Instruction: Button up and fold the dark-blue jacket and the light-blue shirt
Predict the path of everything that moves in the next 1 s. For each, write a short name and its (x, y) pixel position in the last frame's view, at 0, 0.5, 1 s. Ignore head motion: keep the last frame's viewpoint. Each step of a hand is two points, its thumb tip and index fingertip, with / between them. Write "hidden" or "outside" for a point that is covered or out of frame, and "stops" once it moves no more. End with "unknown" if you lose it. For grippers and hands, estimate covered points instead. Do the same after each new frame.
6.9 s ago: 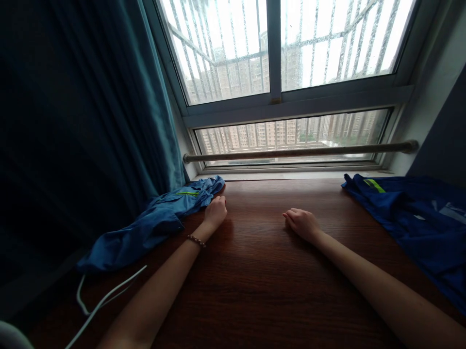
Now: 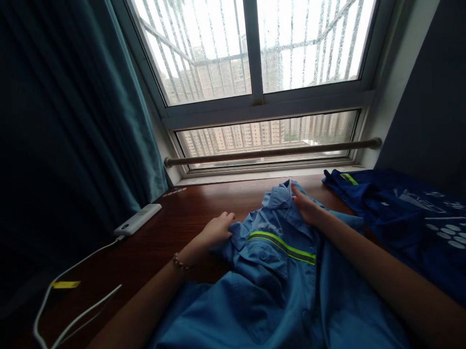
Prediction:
light-blue shirt with neon stripe: (280, 271) (256, 268) (258, 265)
right hand: (283, 190)/(278, 202) (281, 208)/(280, 202) (283, 217)/(292, 208)

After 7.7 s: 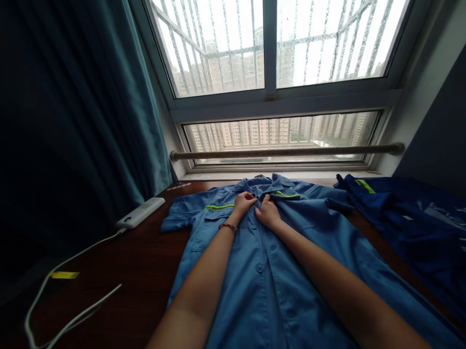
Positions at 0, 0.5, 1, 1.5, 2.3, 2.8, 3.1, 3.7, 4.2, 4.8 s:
right hand: (256, 208)/(264, 199) (260, 225)/(268, 214) (264, 207)/(264, 205) (261, 199)/(258, 204) (264, 200)/(258, 200) (262, 204)/(260, 202) (260, 204)/(260, 200) (262, 199)/(264, 203) (264, 201)/(265, 205) (261, 207)/(261, 202)

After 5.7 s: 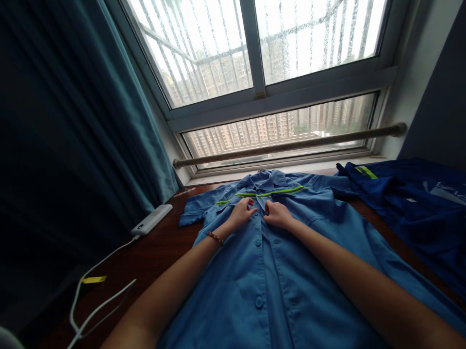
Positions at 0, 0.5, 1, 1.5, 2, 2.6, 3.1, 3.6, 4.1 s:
left hand: (257, 210)/(256, 204) (257, 216)/(253, 216) (263, 208)/(258, 207) (260, 205)/(258, 207) (259, 209)/(253, 205) (263, 213)/(255, 205) (259, 203)/(260, 197) (256, 199)/(256, 192) (260, 224)/(262, 224)
right hand: (268, 217)/(266, 213) (256, 209)/(260, 208) (262, 201)/(263, 201) (263, 209)/(261, 206) (259, 208)/(263, 206) (263, 205)/(265, 208) (265, 195)/(263, 195) (266, 226)/(269, 223) (267, 218)/(264, 220)

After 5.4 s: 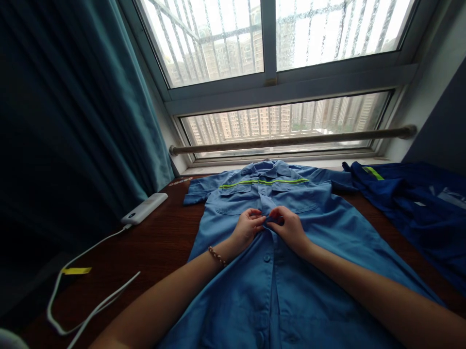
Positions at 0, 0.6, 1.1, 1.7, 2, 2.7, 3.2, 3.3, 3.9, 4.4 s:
left hand: (267, 218)/(260, 213) (264, 218)/(254, 209) (267, 221)/(257, 209) (271, 221)/(269, 215) (270, 221)/(267, 216) (269, 220)/(266, 222) (263, 214)/(261, 220) (265, 214)/(261, 220) (265, 220)/(263, 217) (265, 218)/(267, 216)
right hand: (268, 223)/(270, 219) (267, 222)/(268, 215) (271, 220)/(274, 220) (273, 218)/(272, 218) (272, 220)/(269, 218) (275, 220)/(277, 224) (269, 223)/(269, 225) (266, 240)/(271, 237) (272, 267)/(280, 259) (272, 268)/(281, 263)

